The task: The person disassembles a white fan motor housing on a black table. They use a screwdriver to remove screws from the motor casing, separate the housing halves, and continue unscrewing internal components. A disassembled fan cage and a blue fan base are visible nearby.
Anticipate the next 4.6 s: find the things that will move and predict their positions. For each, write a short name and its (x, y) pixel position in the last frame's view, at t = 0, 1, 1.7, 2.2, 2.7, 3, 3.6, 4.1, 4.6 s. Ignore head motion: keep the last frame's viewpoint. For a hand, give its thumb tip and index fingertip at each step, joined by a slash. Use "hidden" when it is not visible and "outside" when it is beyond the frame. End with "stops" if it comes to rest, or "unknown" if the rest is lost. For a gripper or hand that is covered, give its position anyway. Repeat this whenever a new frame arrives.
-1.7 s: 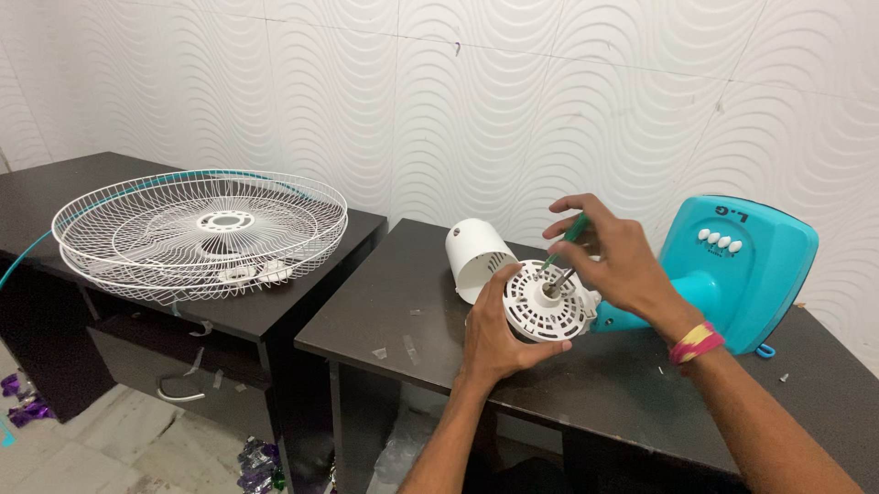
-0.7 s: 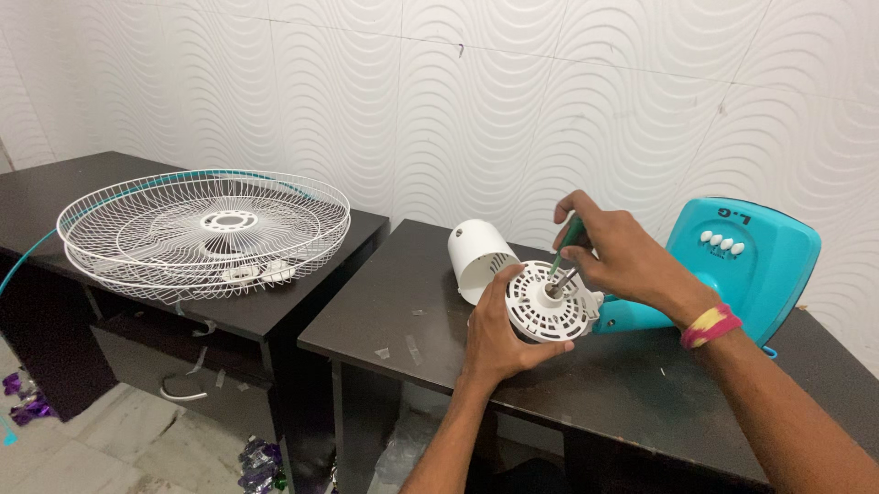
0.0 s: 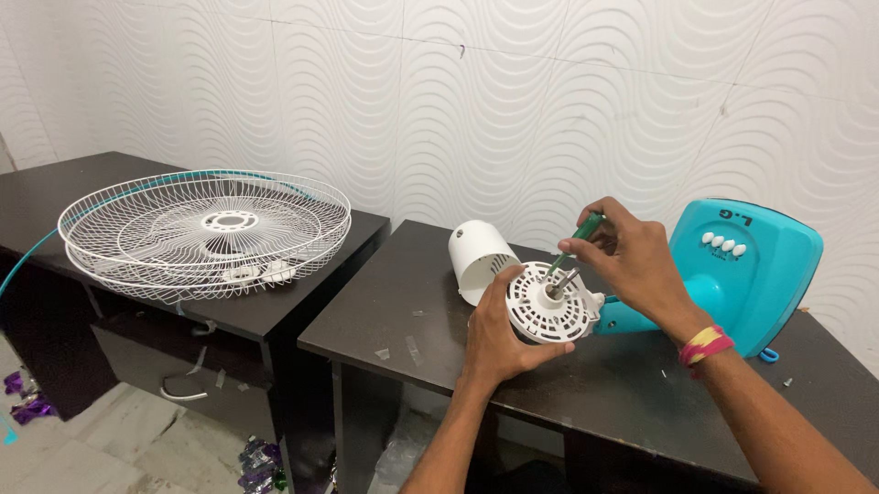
green-handled screwdriver: (580, 236) (580, 243) (584, 249) (577, 249) (582, 250) (607, 220) (560, 263) (543, 266) (556, 262)
right hand: (564, 244)/(582, 226) (558, 245)/(582, 239) (558, 250)/(588, 249) (561, 265)/(565, 256) (576, 258)/(571, 242) (604, 212)/(607, 200) (545, 288)/(542, 273) stops

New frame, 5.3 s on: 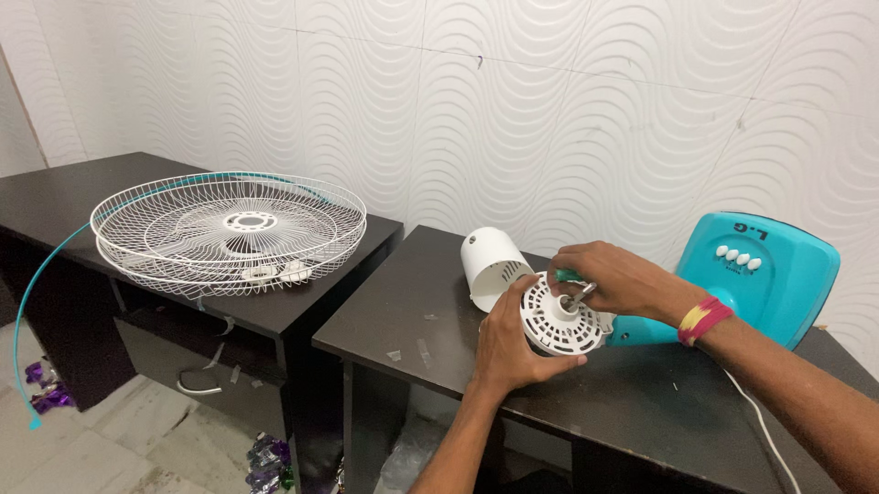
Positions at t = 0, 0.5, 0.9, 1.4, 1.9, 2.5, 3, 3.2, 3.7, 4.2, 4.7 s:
green-handled screwdriver: (564, 276) (608, 240) (595, 256) (589, 258) (590, 262) (594, 262) (593, 263) (593, 265) (592, 266) (599, 266) (602, 273)
right hand: (563, 296)/(554, 283) (596, 221)/(583, 231) (585, 250)/(593, 243) (577, 253)/(585, 251) (577, 263)/(589, 233) (591, 256)/(599, 236) (588, 259)/(596, 235) (586, 261)/(593, 233) (588, 266)/(586, 242) (583, 272)/(598, 248) (588, 282)/(598, 258)

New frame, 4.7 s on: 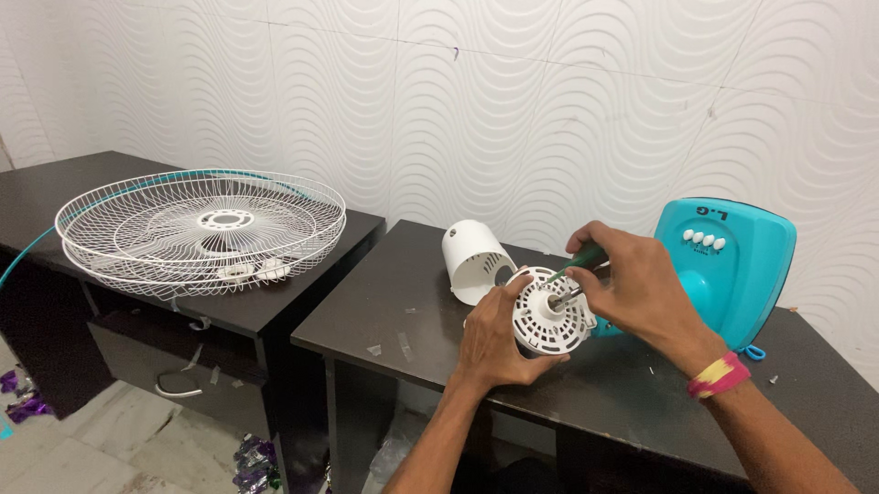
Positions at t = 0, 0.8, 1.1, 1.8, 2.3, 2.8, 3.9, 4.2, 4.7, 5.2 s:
green-handled screwdriver: (578, 262) (580, 272) (569, 273) (570, 273) (572, 276) (574, 273) (579, 278) (583, 274) (581, 277) (577, 282)
left hand: (567, 356)/(529, 276) (568, 355)/(531, 277) (570, 358)/(530, 275) (569, 359)/(528, 275) (561, 351)/(530, 273) (552, 347)/(533, 283) (550, 349)/(536, 288) (552, 350)/(537, 289) (548, 352)/(540, 288) (548, 352)/(542, 300)
right hand: (565, 272)/(574, 247) (577, 271)/(581, 252) (567, 276)/(567, 256) (574, 270)/(574, 256) (576, 272)/(572, 253) (571, 286)/(567, 261) (569, 279)/(574, 266) (567, 279)/(572, 256) (574, 283)/(563, 247) (580, 294)/(567, 261)

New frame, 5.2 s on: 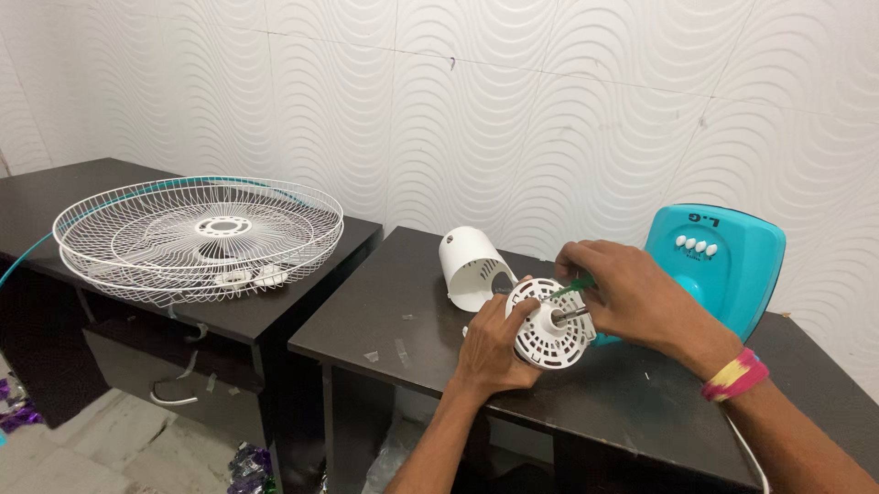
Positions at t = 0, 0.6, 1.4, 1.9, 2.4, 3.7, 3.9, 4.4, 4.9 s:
green-handled screwdriver: (573, 287) (572, 286) (580, 287) (574, 286) (574, 293) (582, 290) (580, 293) (581, 295) (581, 306)
right hand: (576, 299)/(563, 266) (567, 286)/(567, 268) (576, 293)/(571, 266) (573, 303)/(571, 276) (577, 291)/(593, 282) (580, 294)/(590, 283) (587, 298)/(577, 288) (586, 298)/(583, 282) (590, 296)/(594, 290)

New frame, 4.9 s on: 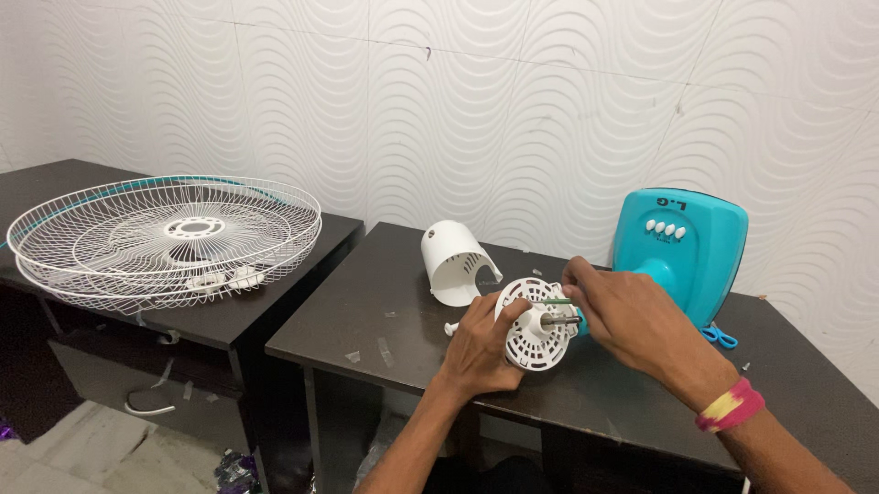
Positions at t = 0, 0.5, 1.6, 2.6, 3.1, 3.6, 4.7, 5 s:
green-handled screwdriver: (563, 302) (575, 300) (568, 285) (520, 276) (533, 267) (520, 277) stops
left hand: (530, 360)/(530, 302) (527, 359)/(528, 302) (537, 360)/(524, 305) (537, 338)/(492, 267) (529, 334)/(494, 269) (525, 337)/(481, 259) stops
right hand: (571, 292)/(575, 285) (588, 306)/(576, 283) (553, 300)/(562, 287) (532, 293)/(533, 285) (523, 281)/(542, 276) (522, 293)/(538, 279) stops

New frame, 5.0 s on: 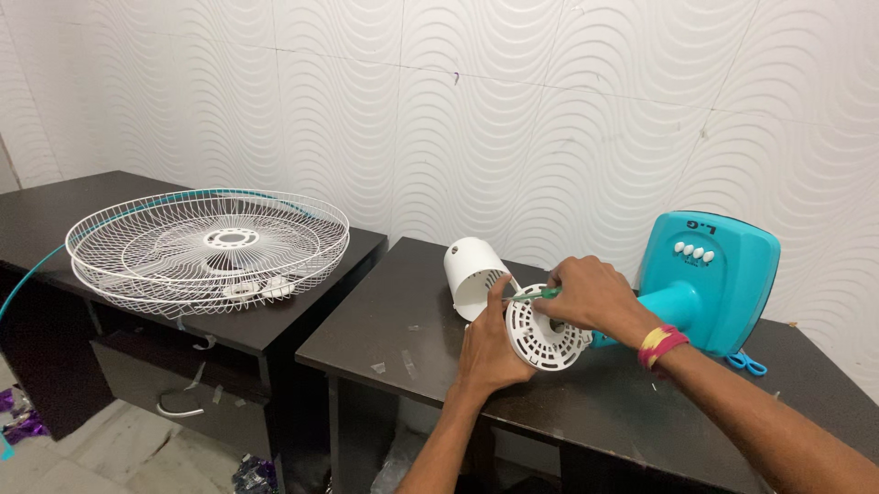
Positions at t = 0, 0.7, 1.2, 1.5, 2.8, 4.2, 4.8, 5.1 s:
green-handled screwdriver: (538, 294) (537, 296) (537, 291) (537, 297) (551, 284) (713, 359) (708, 351) (650, 296)
fan body with white motor housing and blue base: (548, 327) (546, 329) (545, 329) (547, 329) (547, 330) (549, 327) (546, 321) (537, 312)
left hand: (545, 354)/(506, 272) (547, 353)/(504, 273) (546, 355)/(506, 272) (544, 353)/(506, 273) (545, 357)/(508, 275) (545, 351)/(526, 284) (551, 343)/(517, 282) (544, 339)/(511, 283)
right hand: (540, 308)/(558, 298) (544, 310)/(551, 297) (545, 303)/(553, 297) (546, 309)/(548, 297) (550, 298)/(555, 290) (719, 382)/(718, 371) (706, 345)/(706, 342) (658, 291)/(671, 272)

